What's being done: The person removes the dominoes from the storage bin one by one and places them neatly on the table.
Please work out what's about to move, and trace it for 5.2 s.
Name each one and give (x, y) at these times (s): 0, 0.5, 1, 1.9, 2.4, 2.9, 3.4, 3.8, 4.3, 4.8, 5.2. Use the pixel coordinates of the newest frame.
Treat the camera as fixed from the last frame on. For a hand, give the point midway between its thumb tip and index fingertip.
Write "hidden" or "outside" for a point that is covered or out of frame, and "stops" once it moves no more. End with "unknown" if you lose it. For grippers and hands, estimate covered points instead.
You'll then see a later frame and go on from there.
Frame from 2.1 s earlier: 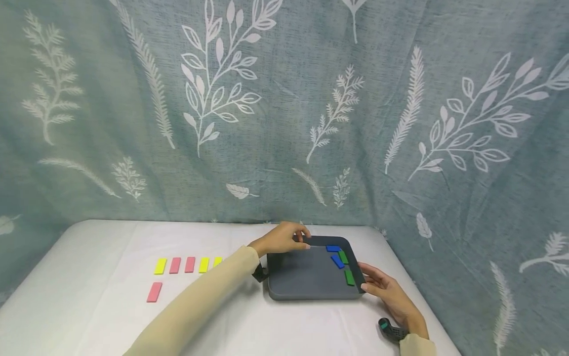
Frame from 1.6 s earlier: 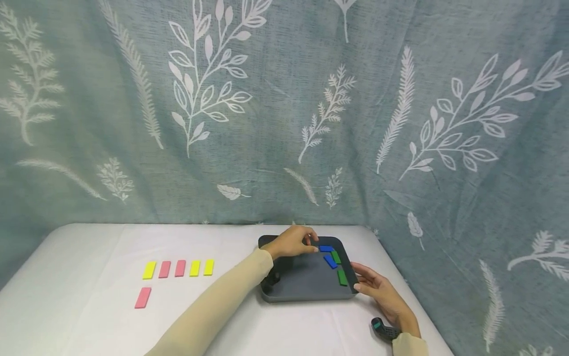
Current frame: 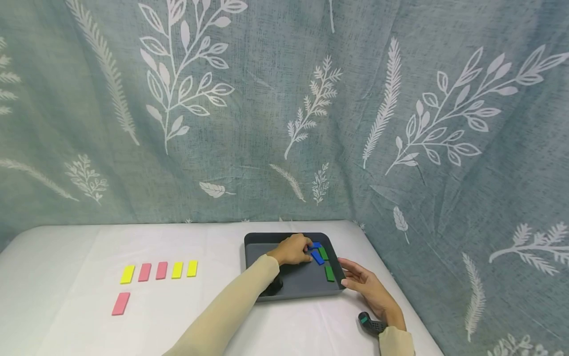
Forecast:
blue domino: (317, 257) (318, 258) (318, 256) (318, 258) (316, 255) (313, 255) (311, 252) (306, 249) (275, 250) (243, 257) (214, 264)
left hand: (319, 251) (324, 257) (323, 255) (322, 256) (324, 255) (320, 254) (317, 249) (311, 248) (281, 248) (251, 256) (225, 261)

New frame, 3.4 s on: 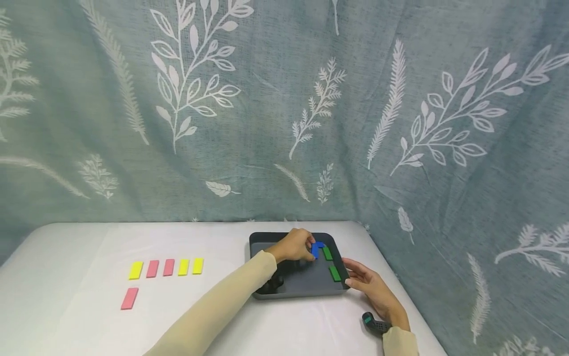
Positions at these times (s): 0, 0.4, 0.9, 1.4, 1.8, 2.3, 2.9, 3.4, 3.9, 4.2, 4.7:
blue domino: (315, 251) (310, 248) (279, 249) (248, 255) (221, 260) (185, 275) (157, 289) (147, 291) stops
left hand: (321, 249) (315, 248) (285, 247) (255, 254) (230, 259) (195, 273) (169, 284) (160, 288) (163, 281) (181, 264) (228, 248)

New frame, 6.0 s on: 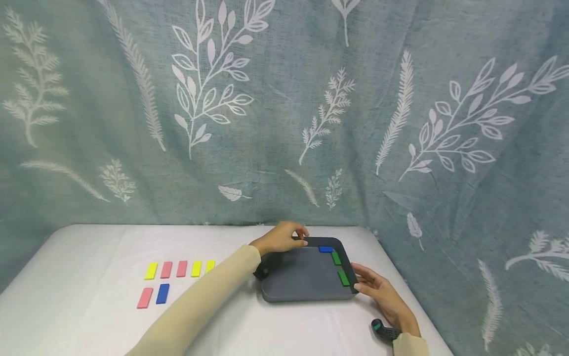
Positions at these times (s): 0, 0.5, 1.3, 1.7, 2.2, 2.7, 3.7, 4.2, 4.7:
blue domino: (326, 249) (326, 249) (326, 249) (329, 250) (329, 250) (333, 258) (330, 261) (324, 258) (310, 254)
left hand: (314, 238) (325, 245) (328, 252) (330, 250) (332, 252) (335, 264) (336, 258) (330, 255) (316, 251)

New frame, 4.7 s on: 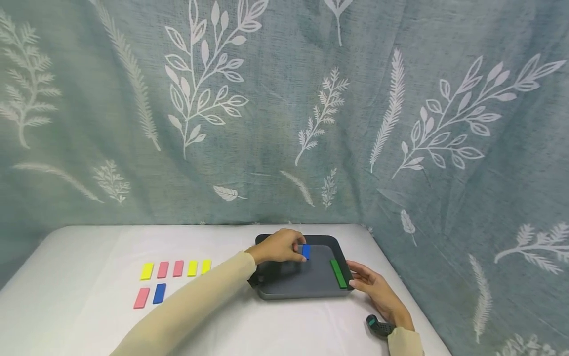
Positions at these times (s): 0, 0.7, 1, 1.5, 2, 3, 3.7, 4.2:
blue domino: (306, 252) (274, 249) (261, 254) (235, 263) (207, 277) (176, 288) stops
left hand: (312, 249) (281, 248) (268, 252) (242, 261) (216, 273) (187, 284) (192, 278) (226, 261)

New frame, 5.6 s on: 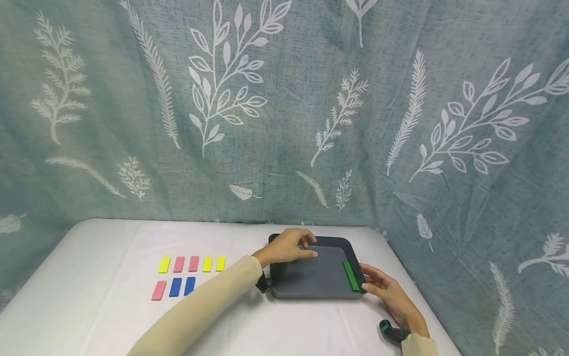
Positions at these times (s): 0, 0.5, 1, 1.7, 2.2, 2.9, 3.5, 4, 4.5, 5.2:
green domino: (348, 269) (348, 269) (348, 269) (348, 268) (347, 268) (342, 261) (340, 256) (330, 248) (311, 255) (278, 257)
left hand: (322, 246) (342, 250) (350, 256) (353, 264) (353, 265) (348, 260) (344, 255) (334, 248) (316, 254) (283, 256)

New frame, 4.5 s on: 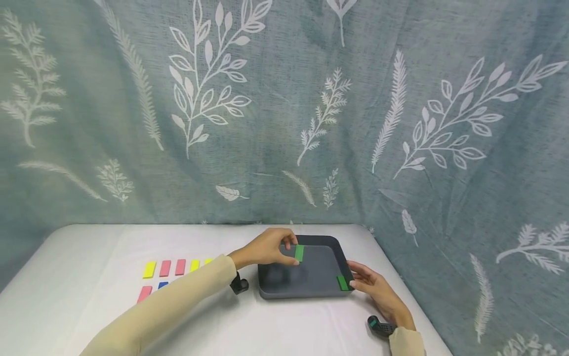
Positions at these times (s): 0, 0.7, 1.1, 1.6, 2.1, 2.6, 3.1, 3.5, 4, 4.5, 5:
green domino: (299, 253) (266, 257) (243, 265) (217, 282) (196, 287) (191, 289) stops
left hand: (304, 252) (271, 256) (250, 264) (224, 280) (205, 284) (200, 287) (219, 268) (253, 258) (291, 249) (324, 254) (340, 260)

